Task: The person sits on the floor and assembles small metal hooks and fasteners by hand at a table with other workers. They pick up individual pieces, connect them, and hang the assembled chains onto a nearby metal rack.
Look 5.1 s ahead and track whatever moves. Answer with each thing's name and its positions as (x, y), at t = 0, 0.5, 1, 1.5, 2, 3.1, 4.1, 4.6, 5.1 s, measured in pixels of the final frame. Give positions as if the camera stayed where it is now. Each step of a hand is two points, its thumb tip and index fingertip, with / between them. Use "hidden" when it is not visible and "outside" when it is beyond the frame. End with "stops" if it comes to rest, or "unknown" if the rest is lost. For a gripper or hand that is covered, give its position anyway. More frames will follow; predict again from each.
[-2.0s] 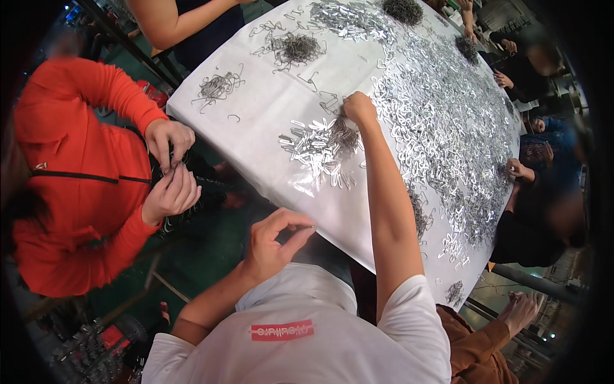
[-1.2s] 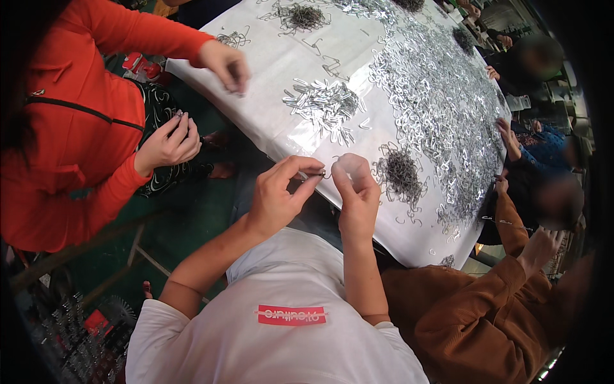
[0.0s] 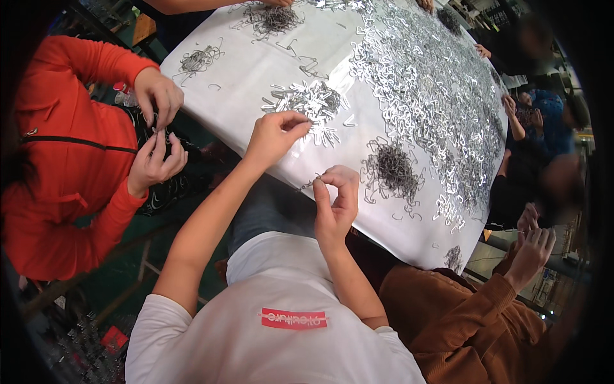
chain of metal hooks and clips: (309, 184) (309, 168) (298, 184) (295, 192) (299, 191) (294, 188) (296, 180) (295, 193) (300, 192)
left hand: (304, 127)/(306, 121) (303, 168)/(306, 158) (292, 190)/(297, 179) (288, 196)/(294, 187) (291, 197)/(294, 185) (272, 110)/(273, 106) (289, 188)/(291, 179) (290, 199)/(290, 190) (294, 197)/(295, 188)
right hand: (315, 182)/(320, 181) (307, 177)/(312, 175) (321, 70)/(322, 70) (318, 72)/(319, 71) (308, 189)/(311, 188) (301, 194)/(304, 191) (319, 153)/(320, 147) (305, 76)/(312, 75) (325, 148)/(322, 146)

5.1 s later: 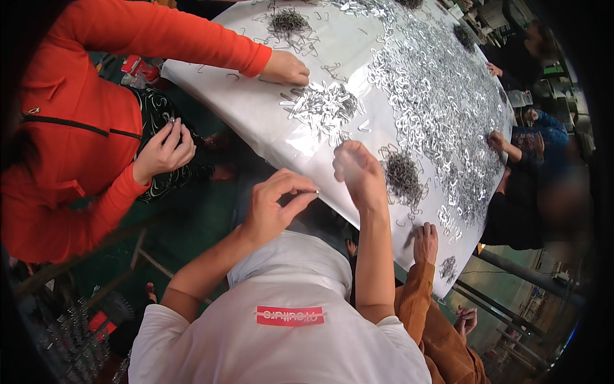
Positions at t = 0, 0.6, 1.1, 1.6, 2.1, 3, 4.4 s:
chain of metal hooks and clips: (316, 192) (314, 193) (315, 195) (315, 193) (317, 177) (310, 191) (323, 194)
left hand: (309, 196)/(312, 188) (310, 196)/(313, 182) (311, 121)/(303, 118) (313, 139)/(312, 132) (311, 179)/(315, 170) (302, 196)/(307, 188) (314, 197)/(318, 189)
right hand: (342, 151)/(339, 149) (326, 192)/(326, 191) (321, 199)/(323, 196) (317, 195)/(319, 193) (312, 190)/(315, 184) (332, 72)/(334, 68) (333, 195)/(335, 194)

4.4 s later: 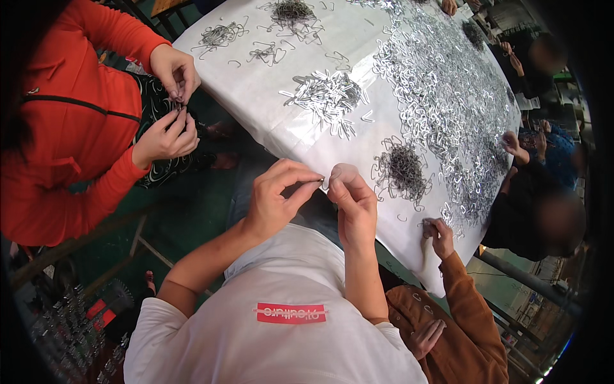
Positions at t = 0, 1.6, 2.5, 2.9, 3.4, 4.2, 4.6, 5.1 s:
chain of metal hooks and clips: (321, 181) (310, 175) (288, 197) (295, 181) (283, 153) (172, 143) (123, 165) (102, 217)
left hand: (312, 185)/(317, 177) (317, 161)/(320, 154) (295, 201)/(294, 189) (279, 187)/(279, 175) (240, 187)/(233, 171) (127, 207)/(117, 206) (91, 232)/(86, 235) (107, 286)/(96, 295)
right hand: (332, 183)/(333, 182) (314, 175)/(318, 172) (334, 65)/(338, 64) (320, 89)/(323, 87) (253, 161)/(243, 160) (110, 228)/(95, 231) (82, 234)/(77, 234) (73, 292)/(73, 289)

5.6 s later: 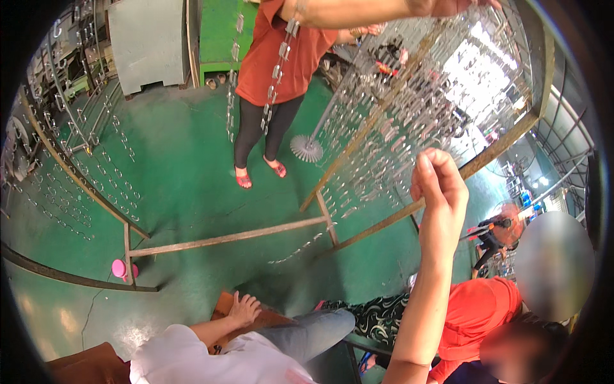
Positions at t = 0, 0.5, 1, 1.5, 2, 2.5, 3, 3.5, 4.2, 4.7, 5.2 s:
chain of metal hooks and clips: (350, 213) (309, 113) (320, 84) (324, 70) (323, 65) (287, 101) (287, 101) (287, 101) (287, 101) hidden hidden
right hand: (422, 157)/(418, 159) (354, 1)/(351, 8) outside outside outside outside (276, 166)/(282, 160) (258, 158)/(262, 154) (259, 162)/(262, 160) (267, 173)/(268, 170) (309, 318)/(309, 310)

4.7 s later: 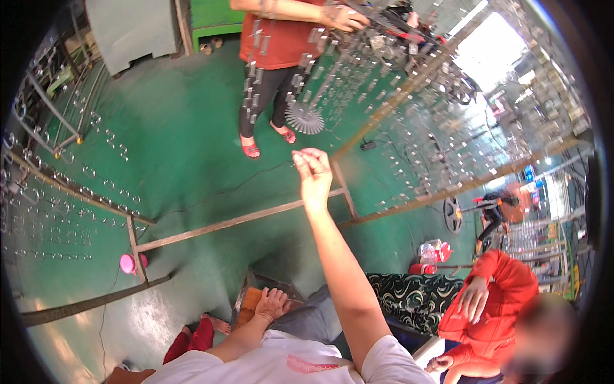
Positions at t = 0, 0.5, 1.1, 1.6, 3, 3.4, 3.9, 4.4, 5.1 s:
left hand: (289, 303)/(283, 297) (290, 291)/(289, 284) outside outside outside outside outside outside outside
right hand: (294, 157)/(296, 153) (356, 324)/(356, 316) outside outside outside outside outside outside outside

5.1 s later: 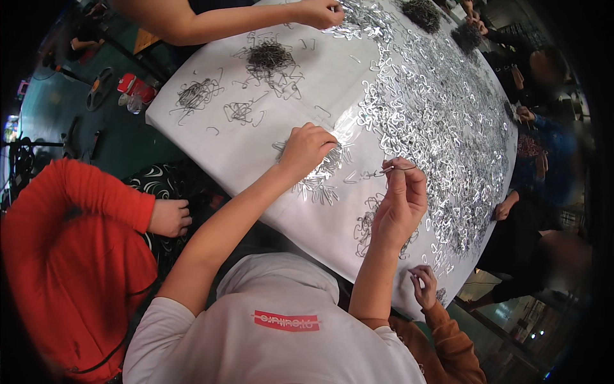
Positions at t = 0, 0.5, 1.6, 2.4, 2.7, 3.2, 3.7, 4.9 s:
short chain of metal hooks and clips: (384, 172) (365, 172) (299, 122) (326, 145) (348, 152) (404, 181) (398, 169) (172, 163)
left hand: (330, 146)/(333, 139) (323, 136)/(323, 132) (293, 125)/(295, 114) (316, 145)/(322, 133) (337, 160)/(343, 148) (345, 143)/(348, 140) (349, 126)/(353, 118) (160, 165)/(155, 145)
right hand: (392, 173)/(397, 166) (373, 172)/(376, 168) (332, 109)/(334, 107) (343, 150)/(341, 146) (358, 154)/(357, 149) (426, 179)/(432, 174) (405, 168)/(410, 167) (252, 134)/(251, 118)

